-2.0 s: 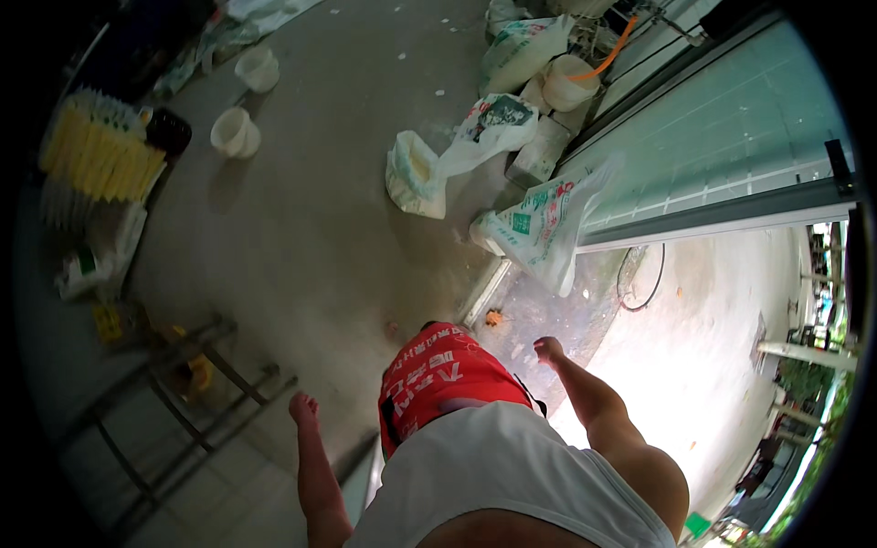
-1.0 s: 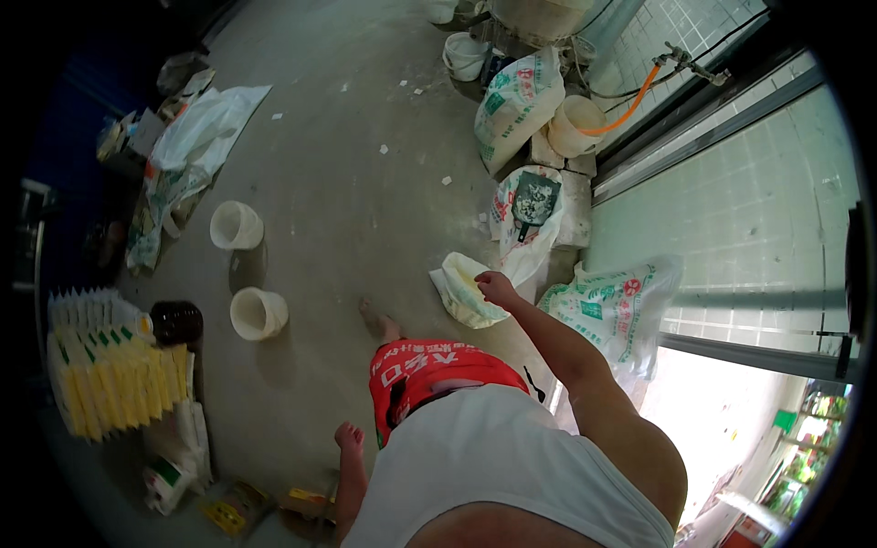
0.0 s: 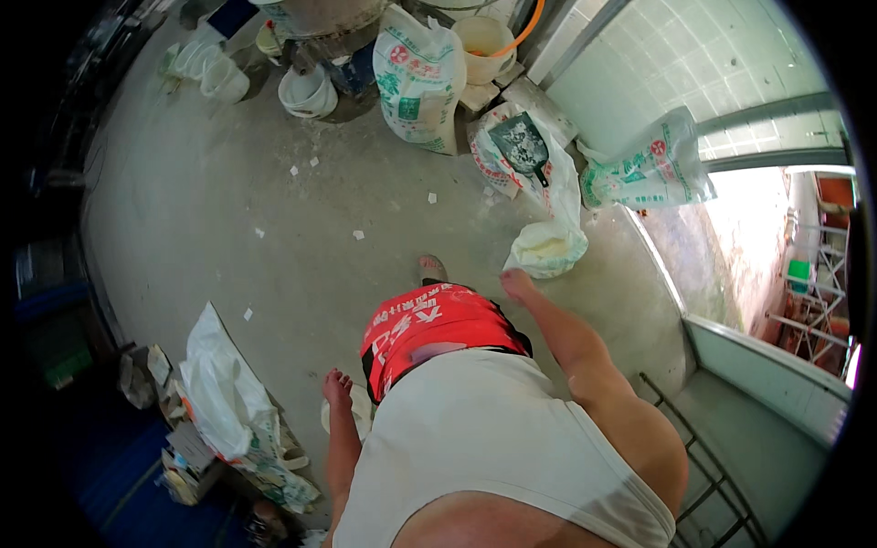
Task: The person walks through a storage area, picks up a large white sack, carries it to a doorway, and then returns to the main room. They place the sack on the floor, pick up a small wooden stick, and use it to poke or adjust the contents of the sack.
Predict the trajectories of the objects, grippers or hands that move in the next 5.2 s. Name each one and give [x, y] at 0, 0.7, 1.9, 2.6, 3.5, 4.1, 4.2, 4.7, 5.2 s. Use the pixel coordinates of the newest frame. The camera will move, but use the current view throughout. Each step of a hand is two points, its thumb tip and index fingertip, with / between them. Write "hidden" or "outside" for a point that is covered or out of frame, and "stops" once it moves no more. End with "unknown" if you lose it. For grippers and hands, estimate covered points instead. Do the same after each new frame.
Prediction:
white sack with red and green print: [418, 82] [418, 82] [416, 78] [403, 98] [472, 174] [490, 205] [491, 206] [497, 207] [511, 197]
left hand: [333, 370]/[335, 371] [259, 204]/[259, 206] [400, 29]/[390, 26] [379, 53]/[377, 59] [453, 129]/[450, 128] [474, 176]/[466, 179] [477, 179]/[470, 180] [487, 181]/[480, 180] [503, 162]/[498, 162]
right hand: [503, 279]/[501, 278] [445, 299]/[446, 296] [454, 51]/[464, 50] [431, 91]/[422, 98] [528, 189]/[516, 192] [536, 224]/[524, 224] [538, 226]/[527, 227] [547, 233]/[536, 228] [566, 216]/[555, 216]

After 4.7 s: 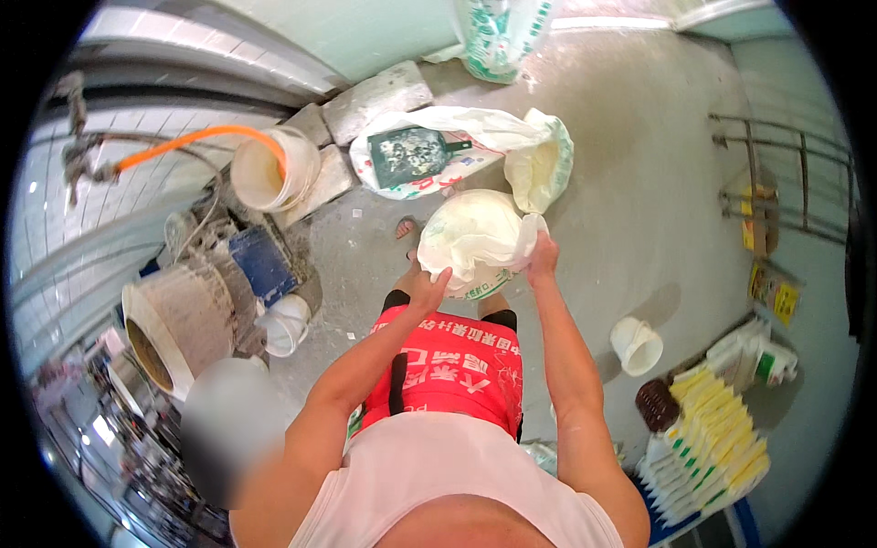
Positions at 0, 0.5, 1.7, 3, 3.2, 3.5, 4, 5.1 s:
white sack with red and green print: [476, 244] [471, 226] [472, 226] [426, 198] stops
left hand: [445, 270]/[439, 265] [429, 239]/[426, 234] [424, 248]/[418, 238] [457, 317]/[462, 309] [478, 358]/[476, 356] [443, 386]/[444, 379] [333, 331]/[336, 332] [414, 265]/[409, 259]
right hand: [535, 230]/[523, 236] [527, 193]/[520, 203] [539, 258]/[552, 251] [371, 428]/[372, 425] [367, 422]/[367, 423] [417, 457]/[419, 455] [455, 457]/[461, 451] [375, 435]/[379, 433]

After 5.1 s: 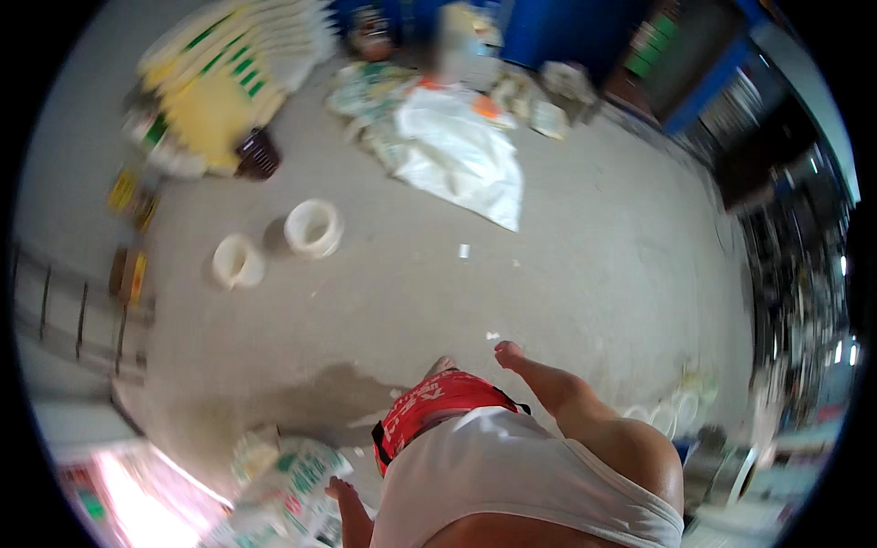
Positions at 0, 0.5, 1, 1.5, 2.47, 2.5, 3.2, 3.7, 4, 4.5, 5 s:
left hand: [331, 473]/[335, 474] [366, 315]/[365, 315] [540, 163]/[536, 160] [591, 162]/[591, 162] [681, 176]/[681, 176] [679, 175]/[679, 175] [685, 172]/[684, 172] [701, 170]/[701, 169] [698, 171]/[696, 171] [698, 163]/[696, 163] [684, 145]/[684, 145]
right hand: [503, 354]/[500, 348] [543, 331]/[541, 329] [560, 348]/[556, 350] [645, 259]/[643, 259] [660, 243]/[660, 247] [665, 244]/[664, 248] [706, 241]/[704, 243] [712, 225]/[709, 227] [718, 228]/[716, 229] [732, 218]/[730, 218] [719, 200]/[718, 200]

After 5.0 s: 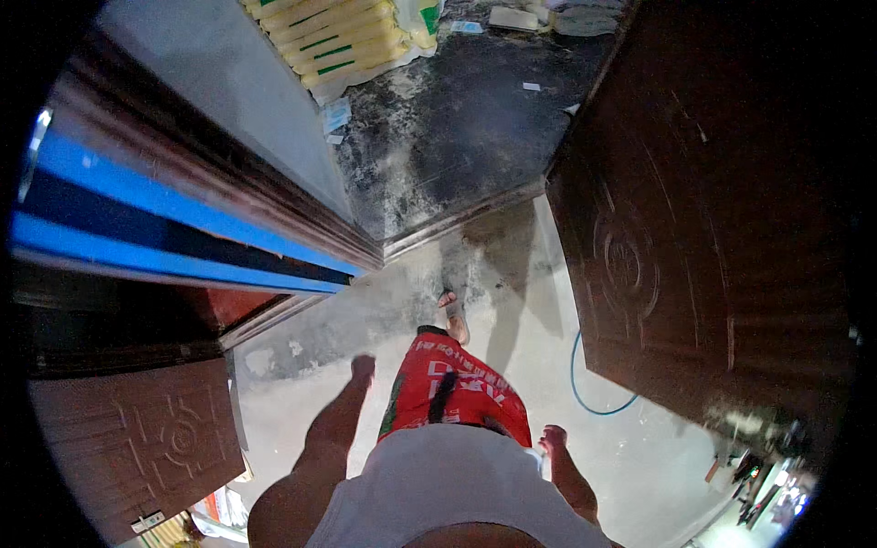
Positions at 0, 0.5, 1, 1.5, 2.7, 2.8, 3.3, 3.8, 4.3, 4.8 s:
left hand: [367, 364]/[366, 363] [367, 196]/[370, 204] [360, 160]/[361, 163] [368, 43]/[370, 45] outside outside outside outside outside outside
right hand: [543, 427]/[542, 424] [546, 303]/[544, 300] [539, 97]/[538, 98] [530, 63]/[529, 65] outside outside outside outside outside outside

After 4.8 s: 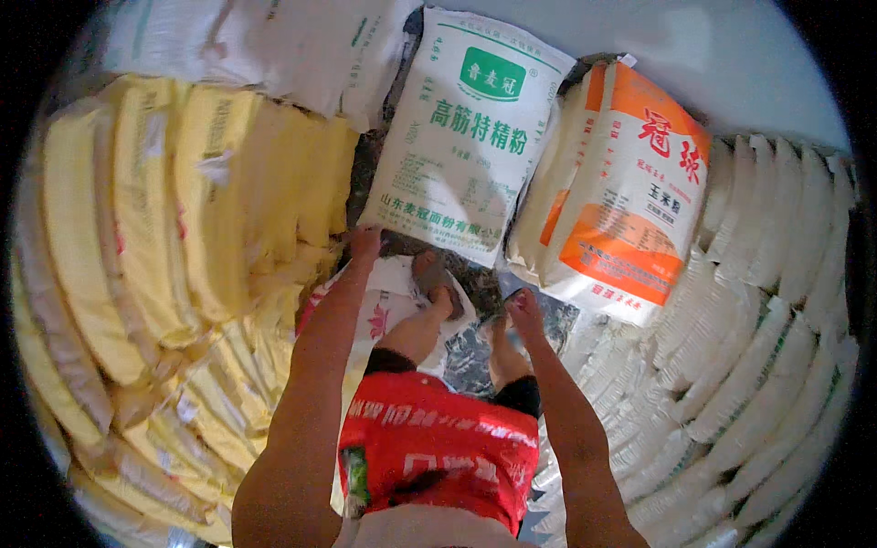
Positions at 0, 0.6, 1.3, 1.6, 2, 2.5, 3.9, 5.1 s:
white flour sack with green label: [466, 136] [436, 150] [444, 152] [455, 151] [448, 161] [497, 271] [477, 259] [472, 321]
left hand: [364, 232]/[352, 231] [345, 216]/[334, 213] [363, 220]/[350, 216] [379, 219]/[363, 221] [364, 232]/[354, 239] [435, 365]/[432, 352] [379, 222]/[386, 225] [387, 287]/[393, 285]
right hand: [501, 301]/[514, 284] [472, 232]/[483, 230] [478, 234]/[489, 237] [491, 235]/[494, 233] [504, 241]/[506, 246] [594, 297]/[603, 288] [499, 171]/[516, 157] [532, 338]/[537, 331]

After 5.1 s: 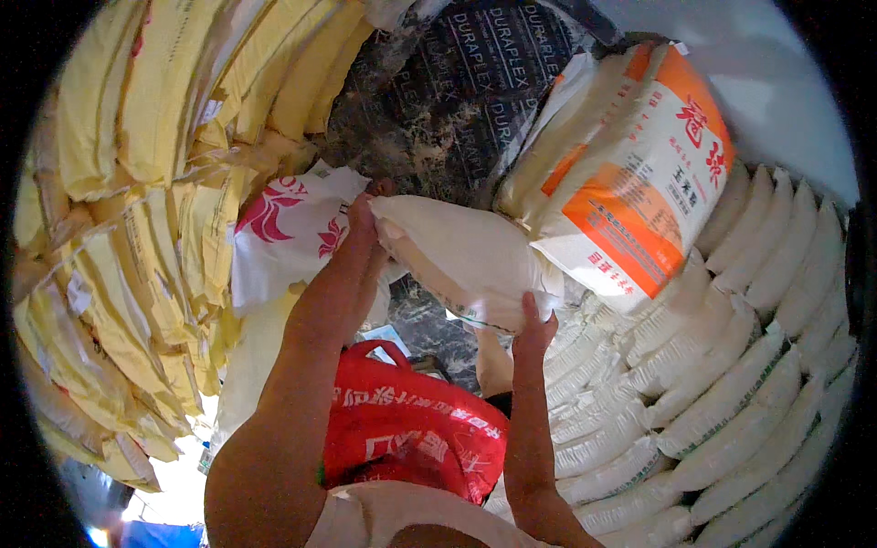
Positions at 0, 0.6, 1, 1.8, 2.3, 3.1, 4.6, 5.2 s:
white flour sack with green label: [463, 258] [508, 408] [507, 371] [492, 366] [473, 398] [356, 485] [292, 435] [279, 479]
left hand: [374, 196]/[381, 198] [440, 382]/[429, 368] [460, 360]/[454, 354] [469, 392]/[465, 376] [451, 416]/[455, 406] [323, 491]/[332, 487] [288, 450]/[297, 446] [293, 489]/[296, 486]
right hand: [527, 298]/[532, 294] [599, 454]/[607, 444] [578, 404]/[588, 386] [592, 372]/[592, 358] [560, 396]/[569, 371] [391, 481]/[383, 467] [285, 417]/[285, 411] [258, 470]/[257, 467]

